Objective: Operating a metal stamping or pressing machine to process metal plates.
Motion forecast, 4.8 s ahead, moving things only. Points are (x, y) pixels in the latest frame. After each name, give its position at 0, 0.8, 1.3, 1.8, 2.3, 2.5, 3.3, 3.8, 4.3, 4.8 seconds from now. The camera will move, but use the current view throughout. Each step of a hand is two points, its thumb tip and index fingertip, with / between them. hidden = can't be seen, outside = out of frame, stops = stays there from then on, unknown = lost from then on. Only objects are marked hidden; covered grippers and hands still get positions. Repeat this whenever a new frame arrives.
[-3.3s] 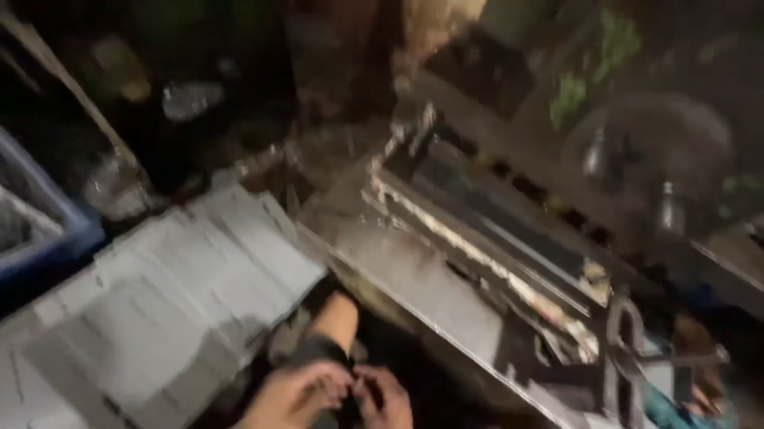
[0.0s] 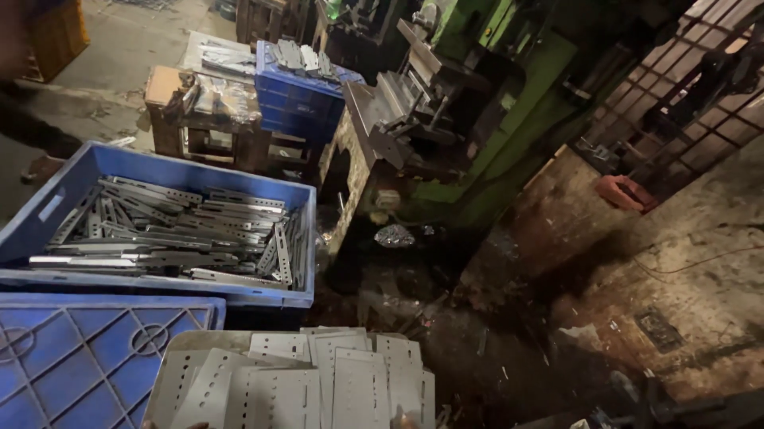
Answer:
pile of perforated metal plates: hidden hidden (276, 388) (266, 417) (280, 390) (317, 385) stops
bunch of perforated metal plates: (272, 399) (272, 399) (272, 399) (272, 399) outside outside outside outside outside outside
bunch of perforated metal plates: hidden hidden hidden hidden (195, 407) (195, 407) (195, 407) (186, 401) (179, 396) (173, 391)

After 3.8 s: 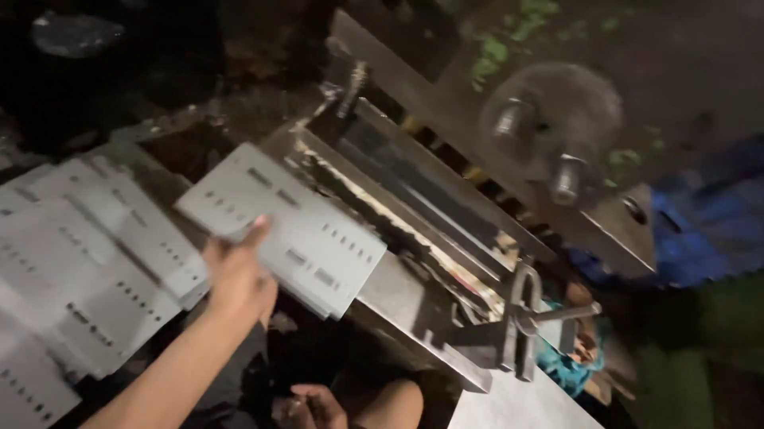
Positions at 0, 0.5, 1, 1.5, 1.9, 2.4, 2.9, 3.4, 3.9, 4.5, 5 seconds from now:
bunch of perforated metal plates: outside outside outside outside outside outside outside outside outside outside (265, 256)
left hand: (261, 221)/(235, 233) (183, 243)/(173, 287) outside outside outside outside outside outside outside outside (216, 243)/(211, 236)

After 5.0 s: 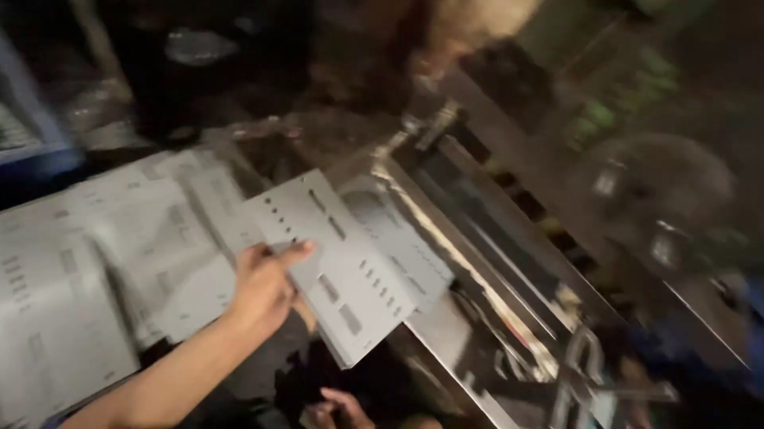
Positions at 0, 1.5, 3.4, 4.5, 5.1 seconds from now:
bunch of perforated metal plates: (332, 268) (383, 260) hidden hidden hidden
bunch of perforated metal plates: (54, 328) (55, 348) (412, 278) (406, 269) (448, 312)
left hand: (306, 243)/(300, 238) (34, 346)/outside (359, 262)/(347, 259) (354, 188)/(345, 164) (407, 274)/(417, 268)
right hand: (314, 397)/(320, 375) (264, 405)/(267, 394) outside (445, 297)/(451, 284) unknown

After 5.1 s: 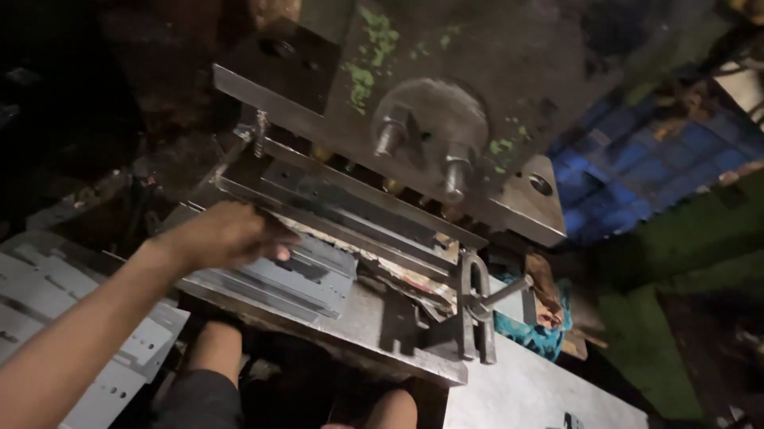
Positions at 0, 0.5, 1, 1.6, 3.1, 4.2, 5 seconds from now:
perforated metal plate: (269, 253) (323, 250) (353, 230) (377, 223) (377, 223) (324, 391) (367, 361)
perforated metal plate: hidden hidden hidden (281, 254) (281, 254) (363, 222) (382, 222)
left hand: (283, 259)/(295, 250) (257, 261)/(282, 244) (352, 235)/(357, 238) (307, 305)/(324, 279) (252, 274)/(297, 256) (356, 221)/(359, 240) (313, 355)/(335, 329)

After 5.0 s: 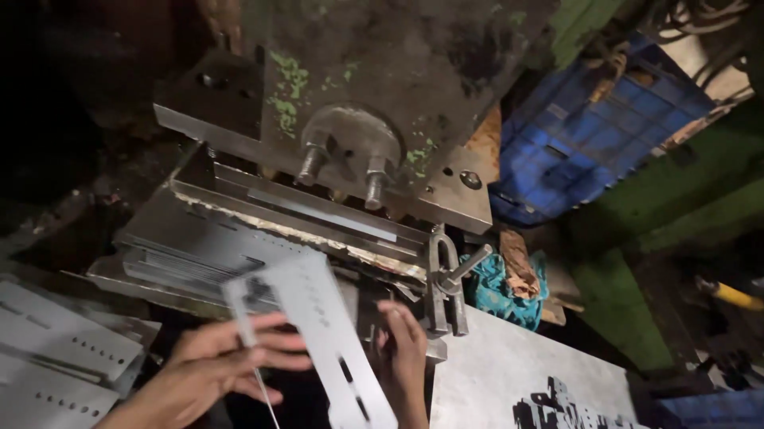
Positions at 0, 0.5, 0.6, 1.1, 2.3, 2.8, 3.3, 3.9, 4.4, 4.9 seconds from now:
perforated metal plate: (316, 346) (266, 214) (310, 219) (310, 219) hidden hidden hidden hidden hidden hidden
perforated metal plate: (322, 212) (311, 314) (321, 363) (353, 371) (314, 218) (314, 218) (314, 218) (315, 309) hidden hidden
perforated metal plate: hidden hidden hidden (214, 255) (214, 255) (214, 255) (212, 256) (231, 263) (312, 219) (312, 219)
left hand: (267, 350)/(292, 323) (229, 248)/(242, 234) (289, 217)/(297, 226) (313, 365)/(343, 358) (287, 216)/(295, 224) (282, 278)/(297, 262) (207, 263)/(240, 241) (204, 304)/(221, 285) (294, 262)/(302, 257) (249, 260)/(231, 268)
right hand: (391, 311)/(378, 307) (385, 320)/(372, 334) (398, 378)/(387, 370) (410, 357)/(396, 354) unknown

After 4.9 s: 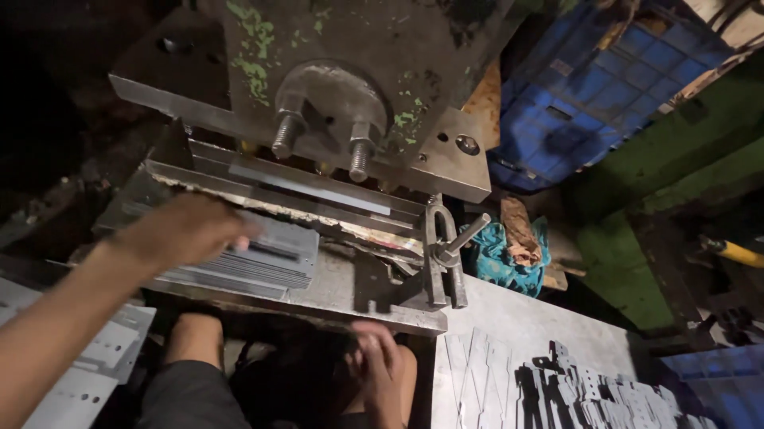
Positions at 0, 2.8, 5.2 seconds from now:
perforated metal plate: hidden (202, 236) (247, 208)
left hand: (242, 229)/(224, 238) (291, 187)/(300, 202) (223, 252)/(233, 239)

